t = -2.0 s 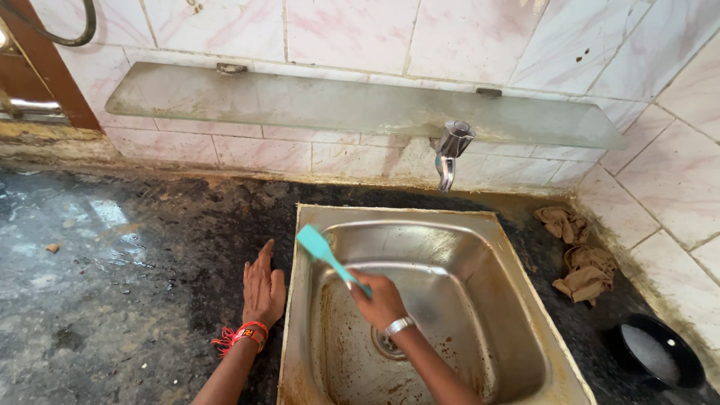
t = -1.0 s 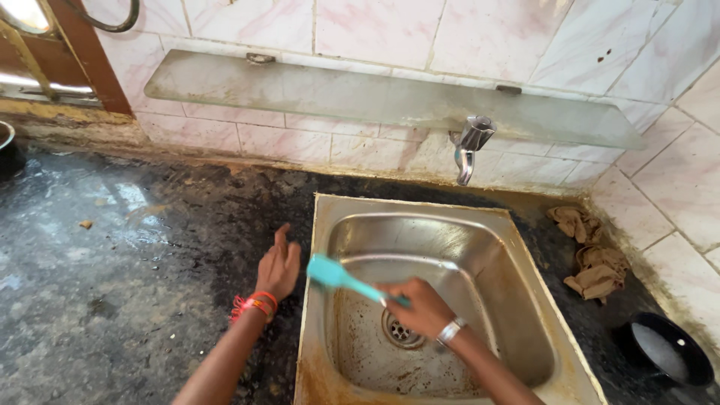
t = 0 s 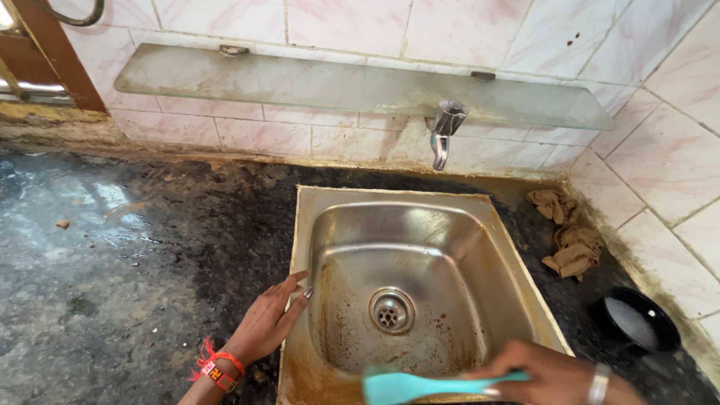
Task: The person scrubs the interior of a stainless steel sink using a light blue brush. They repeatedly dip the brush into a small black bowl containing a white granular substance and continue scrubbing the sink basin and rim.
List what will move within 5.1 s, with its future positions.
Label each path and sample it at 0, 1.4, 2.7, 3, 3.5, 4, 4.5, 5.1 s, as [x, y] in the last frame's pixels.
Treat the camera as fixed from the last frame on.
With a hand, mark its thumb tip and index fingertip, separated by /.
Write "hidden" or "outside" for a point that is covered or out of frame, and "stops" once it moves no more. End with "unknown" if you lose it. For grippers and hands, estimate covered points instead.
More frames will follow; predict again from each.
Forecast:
light blue scrub brush: [448, 386] [426, 316] [415, 310] [414, 309] [422, 325] [475, 362] [522, 359] [509, 319]
left hand: [303, 297]/[304, 273] [311, 279]/[309, 257] [419, 298]/[426, 307] [419, 299]/[426, 307] [430, 313]/[437, 326] [483, 351]/[484, 372] [529, 360]/[507, 367] [517, 335]/[493, 343]
right hand: [491, 390]/[468, 378] [431, 318]/[424, 310] [609, 326]/[600, 304] [610, 325]/[595, 309] [608, 319]/[621, 332] [581, 359]/[570, 361] [605, 350]/[592, 343] [644, 356]/[635, 351]

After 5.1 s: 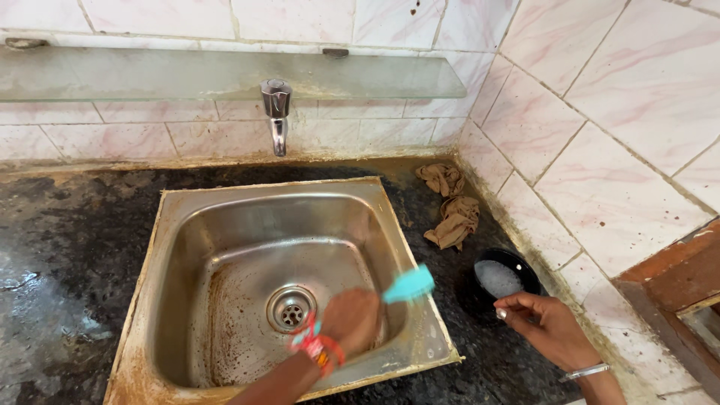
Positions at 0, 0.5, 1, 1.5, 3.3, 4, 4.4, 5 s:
light blue scrub brush: [376, 300] [374, 318] [337, 305] [365, 293] hidden [455, 347] [401, 209] [423, 252]
left hand: [382, 316]/[362, 328] [370, 328]/[363, 336] [339, 304]/[332, 313] [366, 289]/[359, 305] [259, 258]/[253, 240] [139, 272]/[123, 254] [153, 277]/[128, 255] [156, 275]/[129, 253]
right hand: [501, 314]/[497, 309] [504, 317]/[499, 309] [490, 282]/[492, 265] [449, 247]/[457, 263] unknown

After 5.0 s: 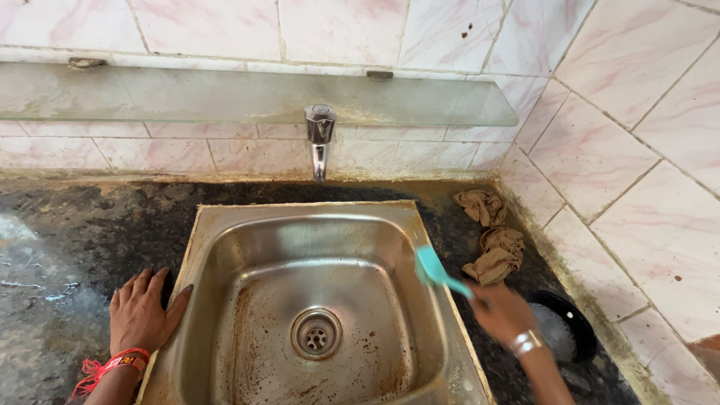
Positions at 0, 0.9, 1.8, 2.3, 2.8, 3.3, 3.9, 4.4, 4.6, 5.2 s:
light blue scrub brush: [459, 287] outside [441, 250] [469, 265] [400, 228] [362, 300] [348, 328] [351, 331] stops
left hand: [186, 293]/[162, 268] [183, 290]/[163, 267] [190, 294]/[164, 268] [191, 295]/[164, 270] [189, 297]/[162, 272] [356, 293]/[366, 301] [347, 314]/[354, 319] [350, 317]/[357, 322] [354, 316]/[360, 321] [355, 324]/[361, 329]
right hand: [477, 305]/[467, 291] [501, 340]/[491, 322] [454, 262]/[446, 250] [479, 276]/[471, 262] [402, 237]/[400, 224] [363, 329]/[375, 290] [533, 339]/[531, 306] [530, 342]/[524, 307] [528, 341]/[519, 305] [527, 334]/[523, 303]

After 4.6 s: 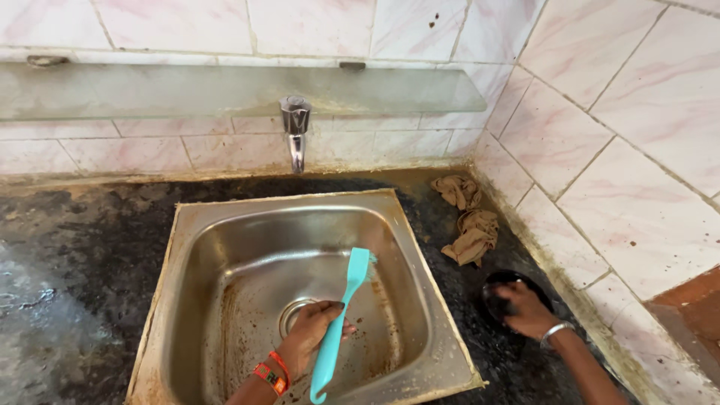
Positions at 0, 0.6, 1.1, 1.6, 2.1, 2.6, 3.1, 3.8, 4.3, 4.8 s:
light blue scrub brush: [338, 321] [340, 323] [331, 314] [311, 270] [339, 256] [416, 230] [296, 237] [267, 244] [401, 217] [204, 251]
left hand: [338, 304]/[345, 309] [340, 311]/[346, 316] [335, 299]/[342, 305] [309, 256]/[316, 261] [336, 247]/[342, 248] [309, 262]/[307, 252] [155, 317]/[126, 292] [153, 315]/[127, 294] [145, 312]/[120, 292] [144, 315]/[120, 293]
right hand: [507, 315]/[497, 283] [505, 309]/[501, 281] [487, 252]/[506, 269] [356, 183]/[354, 181] [380, 235]/[377, 234] [410, 247]/[411, 231] [306, 253]/[304, 248] [276, 258]/[276, 245] [398, 223]/[399, 216] [222, 265]/[219, 251]

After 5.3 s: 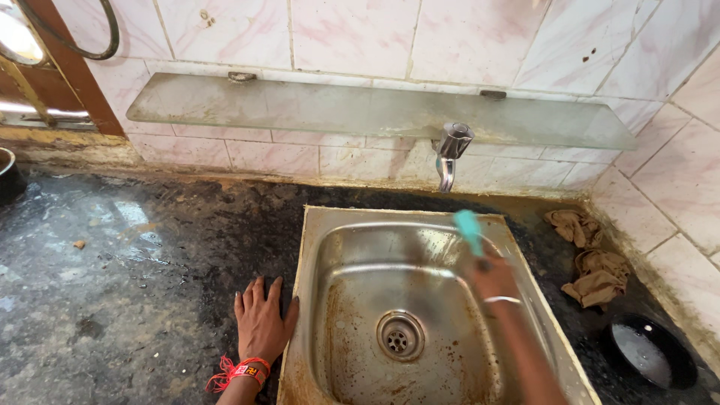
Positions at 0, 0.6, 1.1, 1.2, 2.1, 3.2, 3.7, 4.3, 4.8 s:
light blue scrub brush: [479, 253] [506, 272] [387, 256] [453, 245] [349, 281] [350, 268] [498, 265] [425, 258] [374, 260]
right hand: [473, 261]/[476, 250] [496, 282]/[502, 266] [398, 270]/[395, 257] [457, 266]/[455, 257] [365, 290]/[357, 286] [359, 287]/[356, 270] [492, 273]/[496, 264] [429, 272]/[428, 265] [380, 279]/[381, 267]

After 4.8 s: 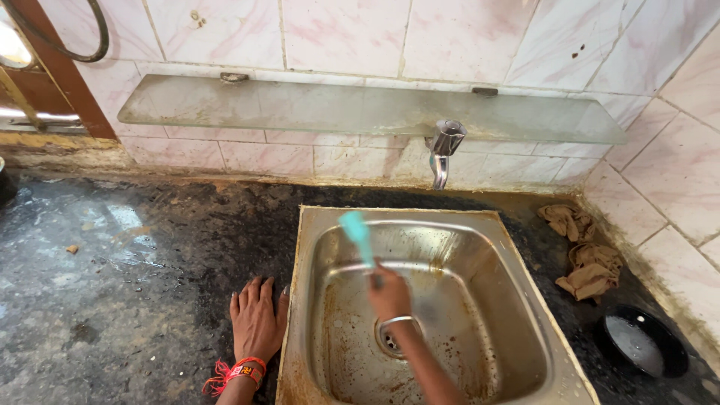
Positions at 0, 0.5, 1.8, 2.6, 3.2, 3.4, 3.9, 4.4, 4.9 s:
light blue scrub brush: [369, 259] [495, 262] [346, 348] [380, 322] [392, 324] [388, 329] [351, 323] [274, 349] [280, 350]
left hand: [284, 295]/[268, 279] [283, 295]/[267, 279] [273, 290]/[263, 278] [376, 302]/[378, 301] [397, 310]/[394, 300] [392, 313]/[389, 303] [355, 303]/[358, 298] [280, 324]/[287, 317] [293, 339]/[282, 327]
right hand: [375, 278]/[376, 266] [497, 273]/[496, 266] [375, 355]/[362, 344] [407, 352]/[400, 329] [612, 346]/[641, 336] [614, 344]/[641, 353] [564, 317]/[578, 334] [343, 395]/outside outside/[292, 388]

